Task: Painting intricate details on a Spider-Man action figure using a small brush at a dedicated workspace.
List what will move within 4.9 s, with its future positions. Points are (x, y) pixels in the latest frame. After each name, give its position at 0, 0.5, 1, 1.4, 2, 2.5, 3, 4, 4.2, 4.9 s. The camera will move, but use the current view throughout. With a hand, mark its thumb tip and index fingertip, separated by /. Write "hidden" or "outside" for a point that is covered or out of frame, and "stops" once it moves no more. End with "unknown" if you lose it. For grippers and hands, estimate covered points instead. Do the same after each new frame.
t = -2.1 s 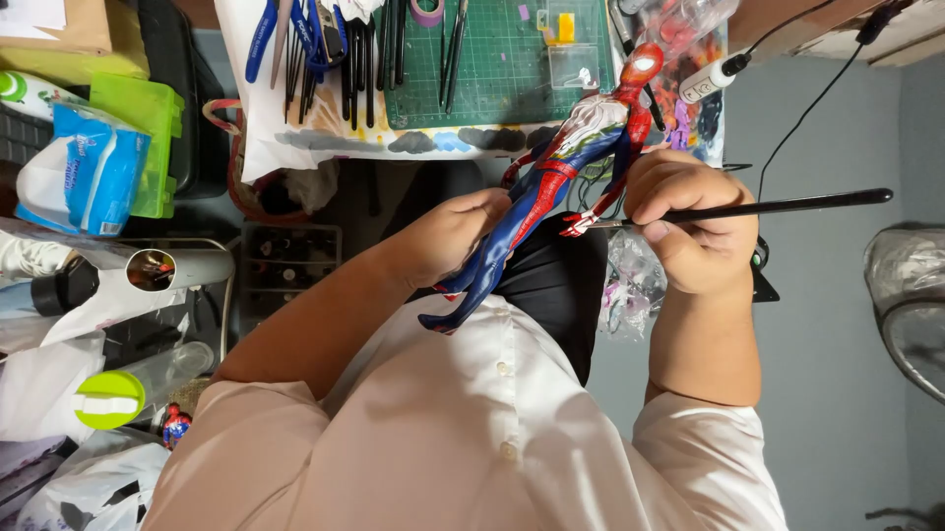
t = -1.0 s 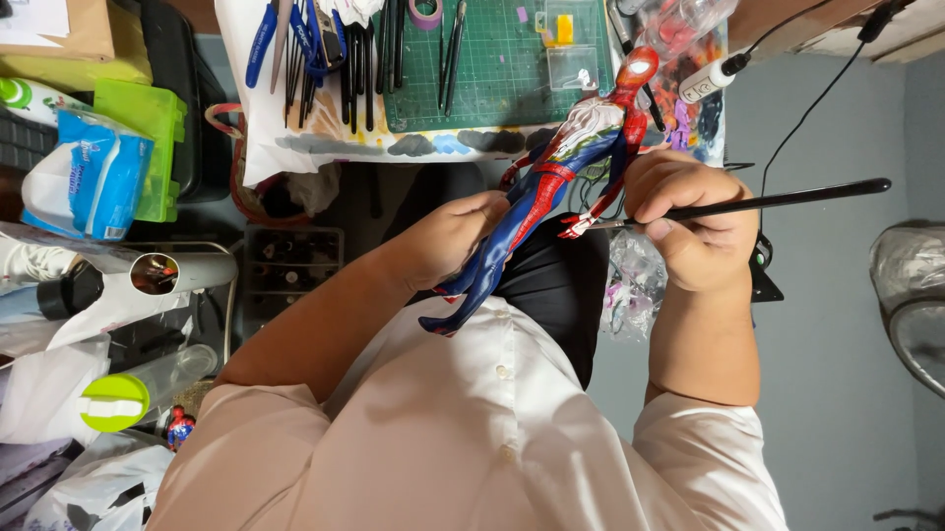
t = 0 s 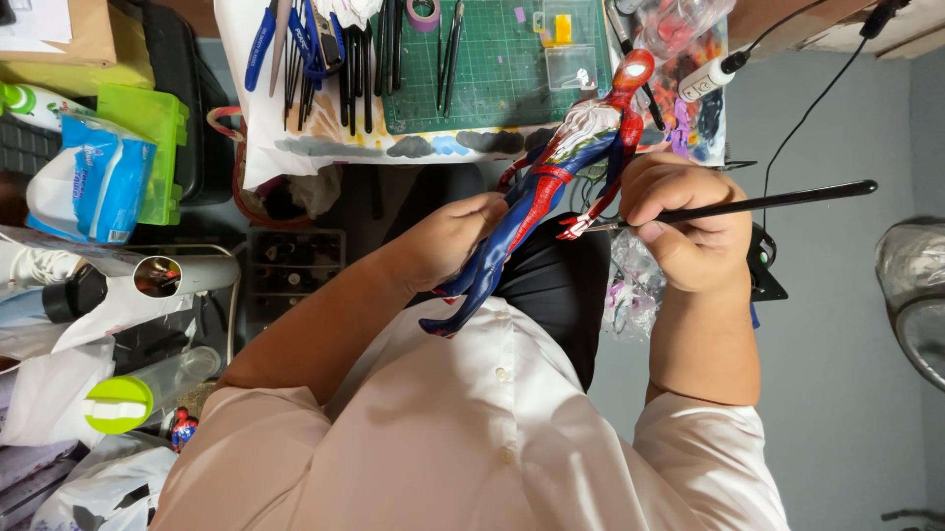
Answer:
large Spider-Man action figure: (546, 174) (546, 174) (547, 173) (546, 173) (545, 171) (545, 170) (547, 171) (548, 173) (547, 172) (501, 130)
long black paintbrush: (734, 207) (733, 204) (745, 199) (744, 197) (733, 200) (733, 200) (732, 201) (739, 199) (745, 193) (721, 104)
left hand: (503, 206)/(523, 217) (504, 206)/(523, 217) (506, 205)/(524, 219) (504, 205)/(521, 219) (502, 205)/(522, 216) (502, 204)/(522, 215) (503, 204)/(522, 215) (506, 205)/(525, 218) (505, 206)/(525, 217) (476, 171)/(492, 188)
right hand: (631, 224)/(634, 222) (632, 220)/(636, 218) (644, 216)/(644, 214) (642, 215)/(643, 212) (632, 216)/(637, 215) (631, 217)/(636, 216) (632, 220)/(635, 219) (639, 220)/(641, 215) (648, 212)/(649, 210) (681, 96)/(683, 93)

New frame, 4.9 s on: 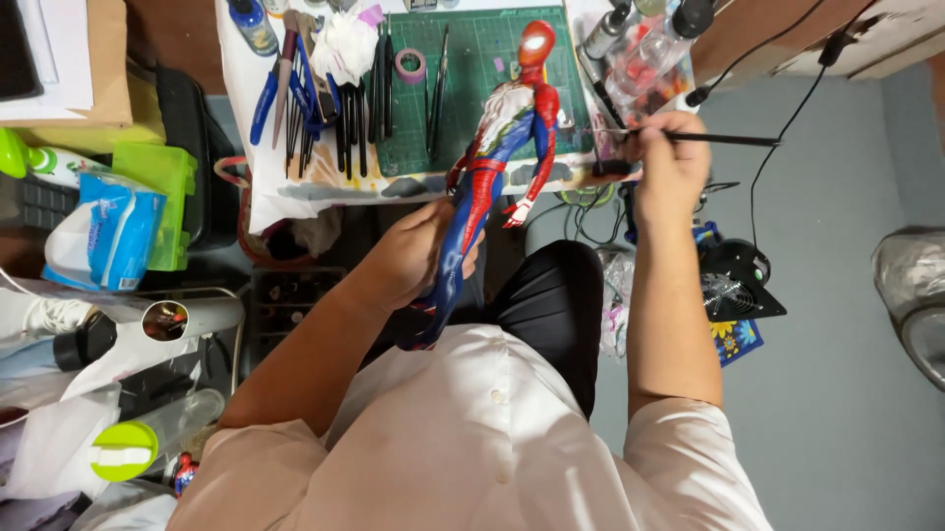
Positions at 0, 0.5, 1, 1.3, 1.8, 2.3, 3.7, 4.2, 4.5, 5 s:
large Spider-Man action figure: (483, 170) (469, 160) (479, 164) (511, 196) (523, 206) (523, 205) (523, 205) (523, 204) (525, 204) (489, 180)
long black paintbrush: (687, 136) (627, 117) (698, 141) (701, 201) (703, 220) (698, 223) (700, 218) (702, 211) (703, 210) (718, 135)
left hand: (462, 207)/(477, 222) (446, 196)/(472, 214) (456, 204)/(469, 226) (479, 236)/(490, 257) (489, 249)/(499, 266) (491, 240)/(496, 264) (489, 239)/(492, 263) (488, 236)/(492, 263) (490, 237)/(492, 264) (465, 220)/(483, 241)
right hand: (650, 130)/(651, 128) (594, 115)/(590, 108) (655, 143)/(655, 137) (626, 236)/(626, 222) (613, 247)/(615, 238) (608, 245)/(611, 239) (608, 241)/(611, 239) (613, 238)/(614, 232) (614, 237)/(616, 233) (664, 134)/(670, 128)

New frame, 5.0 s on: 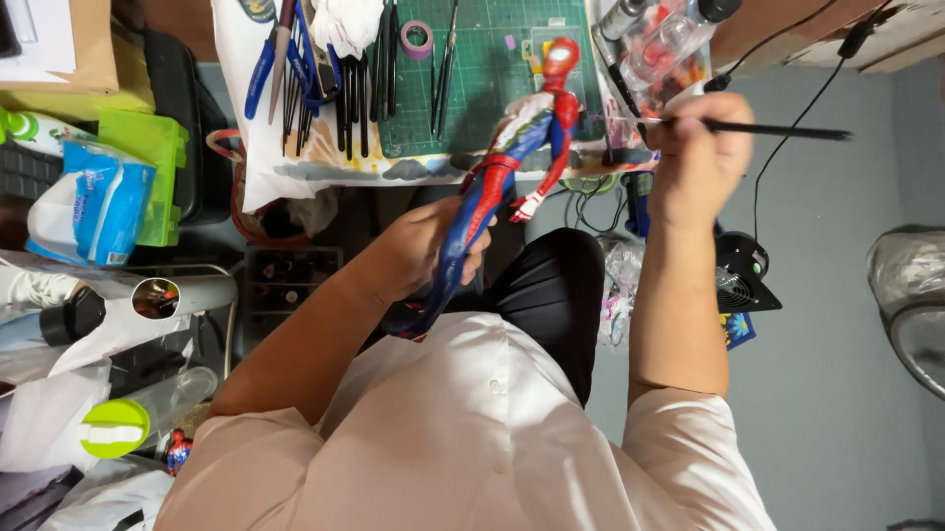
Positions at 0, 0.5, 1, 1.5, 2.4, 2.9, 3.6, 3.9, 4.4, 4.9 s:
large Spider-Man action figure: (498, 165) (480, 155) (484, 155) (523, 185) (525, 189) stops
long black paintbrush: (738, 127) (643, 104) (701, 104) (721, 179) (710, 202) (710, 202) (709, 197) (707, 201) (709, 196) (715, 175)
left hand: (471, 206)/(488, 229) (451, 201)/(461, 217) (453, 200)/(462, 219) (481, 244)/(498, 246) (492, 227)/(502, 250) (489, 225)/(500, 249) (489, 223)/(497, 250) (491, 224)/(499, 251) (490, 224)/(500, 250) (489, 241)/(507, 245)
right hand: (681, 123)/(689, 117) (605, 101)/(604, 98) (667, 95)/(669, 94) (640, 216)/(638, 204) (616, 227)/(618, 221) (615, 226)/(617, 222) (617, 219)/(618, 217) (613, 222)/(616, 220) (617, 216)/(621, 212) (642, 204)/(639, 196)

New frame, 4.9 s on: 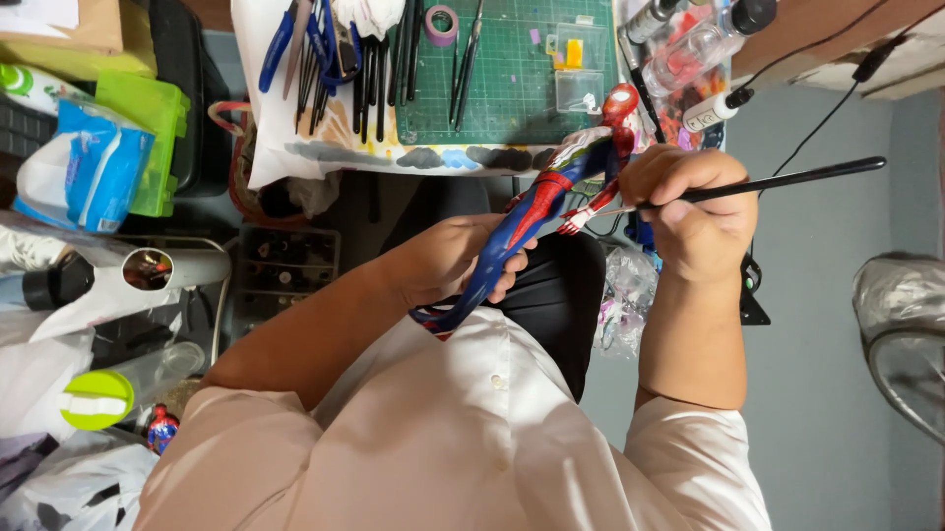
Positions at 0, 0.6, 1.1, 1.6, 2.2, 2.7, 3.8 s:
large Spider-Man action figure: (551, 183) (535, 170) (472, 135) (481, 135) (499, 152) (516, 174) (561, 195)
long black paintbrush: (741, 187) (772, 179) (666, 122) (660, 120) (747, 239) (756, 302) (706, 319)
left hand: (503, 236)/(521, 242) (499, 211)/(509, 241) (443, 176)/(460, 151) (462, 174)/(473, 140) (482, 180)/(503, 159) (483, 200)/(498, 174) (526, 228)/(531, 191)
right hand: (664, 212)/(661, 203) (756, 179)/(752, 175) (633, 106)/(631, 103) (627, 108)/(624, 106) (688, 220)/(701, 208) (689, 281)/(699, 267) (659, 299)/(653, 279)

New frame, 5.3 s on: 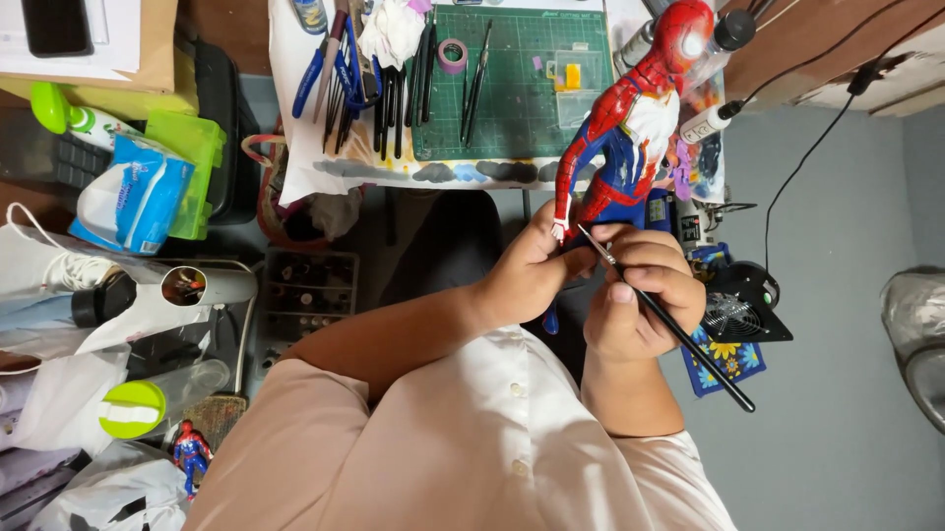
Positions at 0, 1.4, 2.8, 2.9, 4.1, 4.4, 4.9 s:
large Spider-Man action figure: (616, 189) (614, 193) (616, 194) (616, 194) (617, 194) (567, 164) (434, 132)
long black paintbrush: (667, 320) (645, 321) (647, 322) (650, 322) (652, 322) (714, 316) (728, 206)
left hand: (601, 250)/(600, 220) (596, 257)/(598, 217) (594, 258)/(596, 223) (594, 258)/(596, 222) (595, 257)/(597, 223) (559, 231)/(561, 206) (441, 193)/(437, 160)
right hand: (616, 286)/(628, 280) (599, 286)/(605, 276) (598, 286)/(604, 279) (598, 287)/(604, 279) (601, 287)/(605, 280) (679, 296)/(682, 288) (753, 168)/(753, 151)

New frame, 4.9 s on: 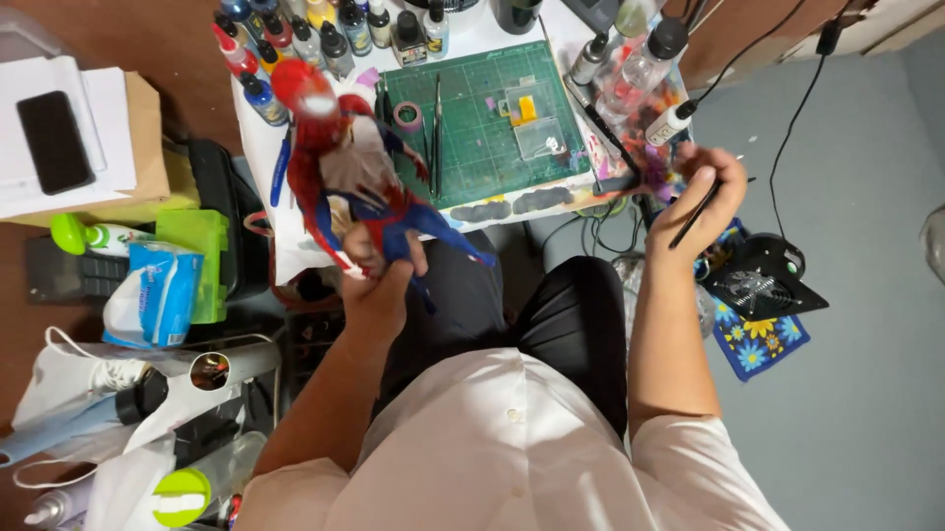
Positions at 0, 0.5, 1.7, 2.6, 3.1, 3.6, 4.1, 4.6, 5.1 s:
large Spider-Man action figure: (376, 218) outside outside outside stops
long black paintbrush: (698, 211) (680, 147) (687, 166) (667, 192) (619, 279) (596, 286) (591, 277) (591, 239) (589, 185)
small white paint bottle: (666, 127) (669, 126) (668, 149) (659, 172) (601, 256) (595, 262) (582, 249) (580, 203) (579, 151)
small black bottle cap: (685, 109) (682, 110) (687, 136) (671, 157) (578, 243) (573, 239) (567, 234) (534, 162) (525, 136)
left hand: (408, 258)/(400, 227) (462, 26)/outside (490, 27)/outside (489, 110)/(474, 78) (597, 255)/(610, 235) (602, 252)/(567, 239) (588, 243)/(589, 220) (565, 166)/(546, 157) (536, 136)/(535, 117)
right hand: (714, 171)/(711, 154) (658, 126)/(706, 100) (648, 151)/(705, 124) (636, 180)/(686, 145) (577, 264)/(595, 227) (573, 265)/(599, 235) (561, 258)/(590, 231) (565, 212)/(594, 191) (578, 166)/(591, 148)

